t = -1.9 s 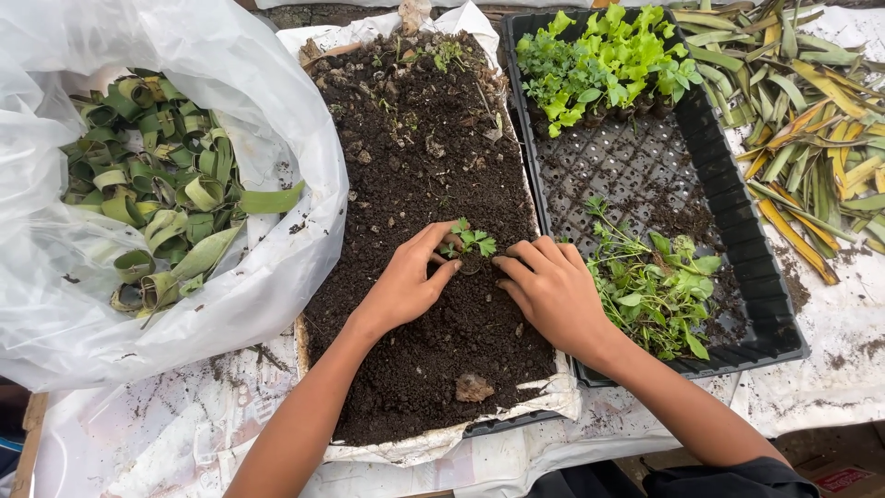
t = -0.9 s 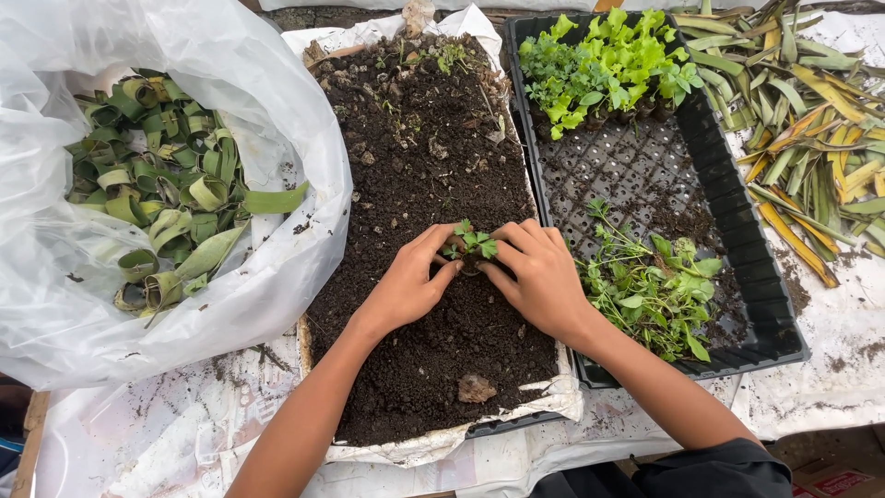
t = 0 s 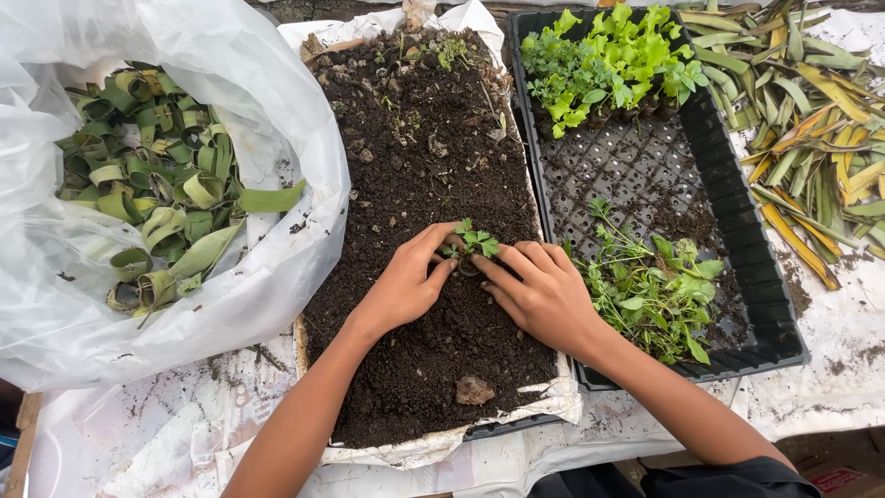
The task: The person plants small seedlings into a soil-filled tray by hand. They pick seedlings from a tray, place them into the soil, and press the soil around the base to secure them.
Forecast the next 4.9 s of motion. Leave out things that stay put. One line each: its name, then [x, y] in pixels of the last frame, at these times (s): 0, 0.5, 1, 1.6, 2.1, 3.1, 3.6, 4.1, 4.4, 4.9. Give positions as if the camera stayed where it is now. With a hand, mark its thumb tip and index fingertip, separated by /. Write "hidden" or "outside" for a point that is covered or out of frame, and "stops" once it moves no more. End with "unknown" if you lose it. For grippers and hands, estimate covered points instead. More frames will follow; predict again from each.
small seedling in a rolled leaf pot: [472, 249] [472, 248] [471, 248] [471, 251] [477, 248] [467, 238] [464, 238] [465, 236] [476, 234] [575, 185]
left hand: [448, 256]/[468, 221] [450, 257]/[468, 220] [450, 257]/[467, 223] [452, 260]/[468, 225] [454, 264]/[467, 227] [461, 267]/[465, 215] [459, 265]/[463, 206] [461, 267]/[461, 211] [478, 262]/[475, 212] [558, 210]/[559, 159]
right hand: [489, 282]/[483, 264] [487, 284]/[478, 264] [487, 291]/[476, 266] [488, 299]/[481, 266] [501, 292]/[493, 264] [496, 293]/[492, 273] [484, 306]/[470, 271] [493, 301]/[479, 273] [516, 275]/[509, 240] [569, 217]/[566, 183]

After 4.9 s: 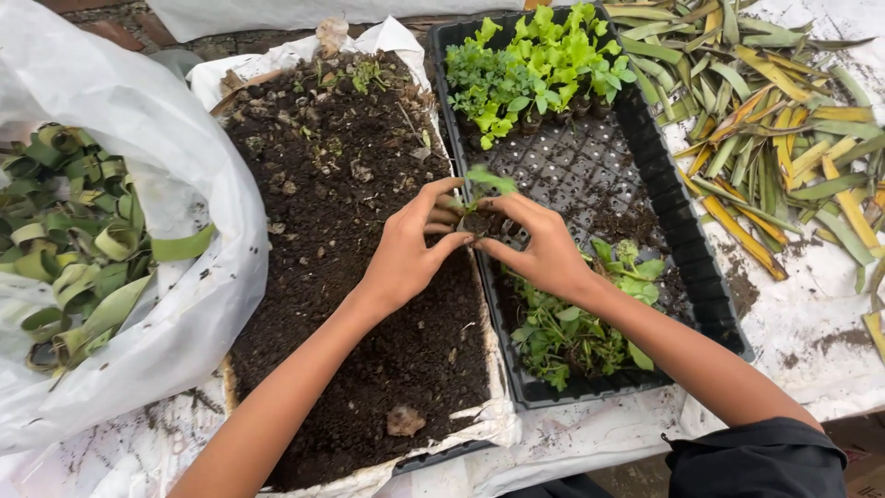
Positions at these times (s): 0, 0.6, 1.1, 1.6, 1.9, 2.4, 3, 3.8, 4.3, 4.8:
small seedling in a rolled leaf pot: [483, 205] [490, 137] [492, 138] [492, 139] [495, 142] [479, 148] stops
rolled leaf ring pot: hidden hidden hidden hidden hidden hidden hidden [83, 245] [66, 254] [94, 267]
wide green leaf strip: [182, 246] [182, 246] [182, 246] [182, 246] [182, 246] [182, 246] [182, 246] [182, 246] [182, 246] [196, 263]
left hand: [466, 232]/[462, 181] [470, 165]/[479, 129] [453, 174]/[482, 135] [453, 172]/[482, 133] [455, 174]/[484, 134] [436, 227]/[471, 195] [179, 298]/[206, 272] [49, 262]/[61, 230] [44, 269]/[52, 231] [106, 280]/[75, 280]
right hand: [481, 238]/[474, 204] [498, 165]/[502, 149] [494, 165]/[497, 147] [497, 168]/[499, 151] [496, 170]/[499, 150] [507, 220]/[505, 212] [278, 294]/[261, 284] [127, 253]/[105, 236] [111, 253]/[88, 252] [111, 279]/[120, 274]

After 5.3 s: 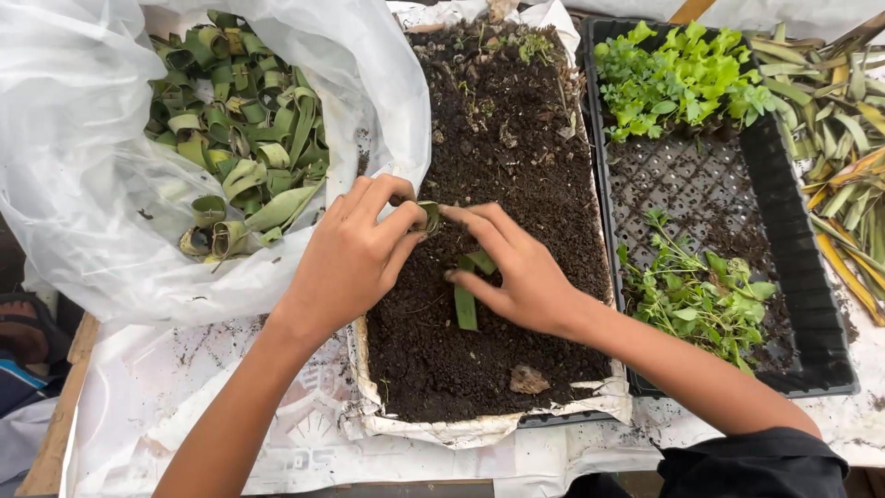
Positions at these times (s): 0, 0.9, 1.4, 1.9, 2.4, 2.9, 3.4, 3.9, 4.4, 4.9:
rolled leaf ring pot: [426, 217] [408, 238] [499, 254] [520, 269] [521, 271] [514, 267] stops
wide green leaf strip: [467, 288] [291, 113] stops
left hand: [420, 227]/[412, 225] [394, 249]/[389, 248] [491, 262]/[501, 259] [516, 283]/[516, 281] [521, 275]/[519, 280] [507, 273]/[506, 275] [499, 277]/[496, 275] [501, 279]/[501, 276] [513, 288]/[515, 268] [648, 292]/[645, 278]
right hand: [449, 276]/[445, 209] [361, 139]/[356, 94] [525, 258]/[515, 253] [541, 272]/[541, 274] [540, 266]/[539, 267] [532, 266]/[537, 264] [529, 275]/[524, 265] [526, 275]/[530, 271] [550, 279]/[547, 267] [724, 271]/[721, 258]

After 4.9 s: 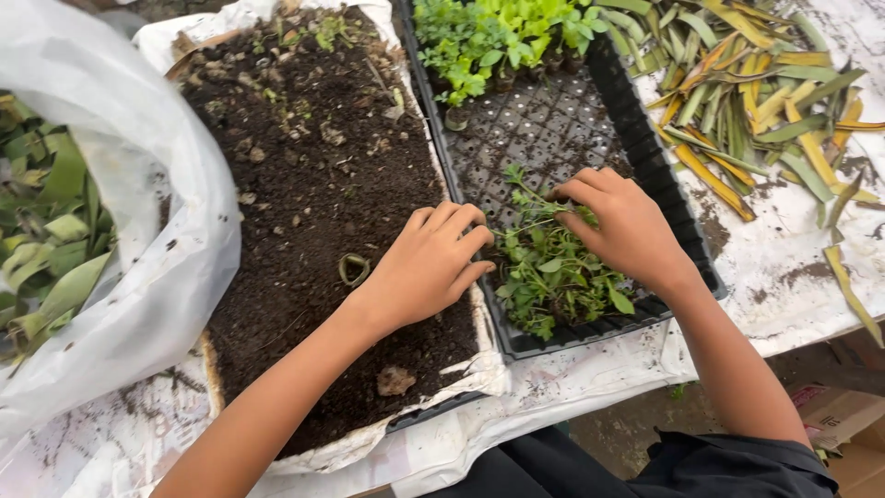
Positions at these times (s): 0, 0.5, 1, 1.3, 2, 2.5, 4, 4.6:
long-stemmed bare-root seedling: [528, 194] [528, 194] [571, 203] [566, 209] [560, 207] [482, 196] [308, 264] [319, 258]
left hand: [485, 261]/[482, 246] [546, 217]/[543, 202] [554, 210]/[558, 201] [557, 198]/[558, 195] [554, 195]/[556, 200] [525, 272]/[529, 240] [327, 284]/[329, 274] [321, 272]/[329, 262]
right hand: [565, 215]/[560, 203] [603, 203]/[597, 200] [594, 216]/[594, 213] [578, 220]/[579, 204] [582, 207]/[578, 195] [543, 212]/[540, 205] [358, 298]/[355, 277] [390, 271]/[380, 247]

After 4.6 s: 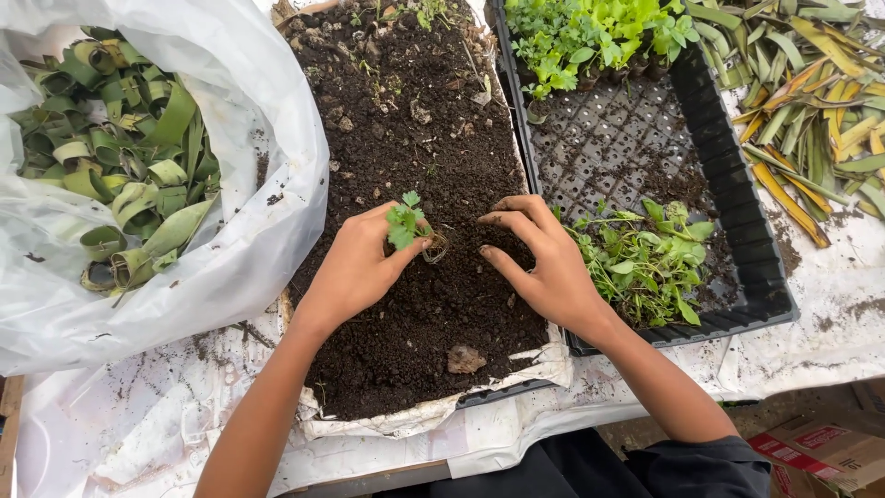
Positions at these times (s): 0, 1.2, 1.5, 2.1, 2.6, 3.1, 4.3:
right hand: [489, 244]/[482, 219] [489, 231]/[467, 213] [466, 286]/[451, 246] [483, 283]/[473, 266] [488, 261]/[474, 242] [459, 184]/[446, 156] [457, 201]/[451, 181]

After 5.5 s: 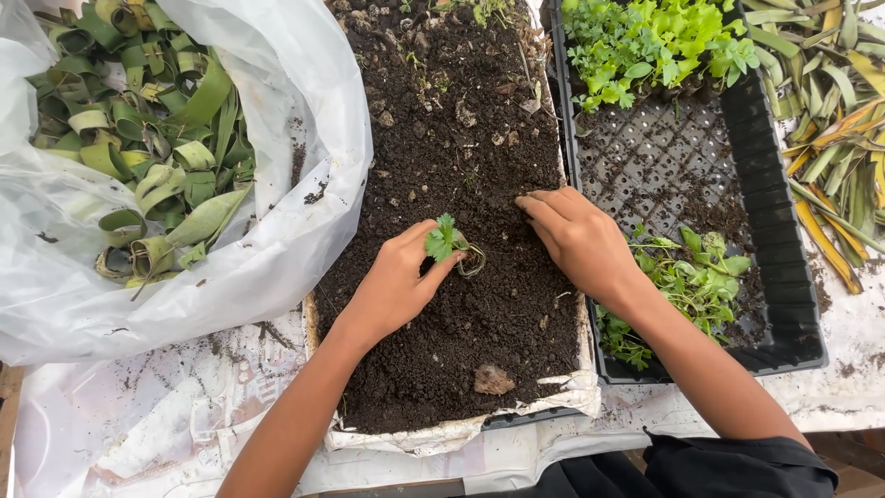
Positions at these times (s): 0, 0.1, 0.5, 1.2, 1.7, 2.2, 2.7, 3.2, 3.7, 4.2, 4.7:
right hand: [534, 218]/[524, 205] [536, 220]/[526, 206] [499, 258]/[483, 243] [492, 287]/[478, 272] [490, 286]/[483, 258] [483, 296]/[481, 270] [487, 284]/[482, 261] [478, 285]/[476, 262] [483, 279]/[480, 264] [503, 276]/[480, 275] [524, 232]/[510, 201]

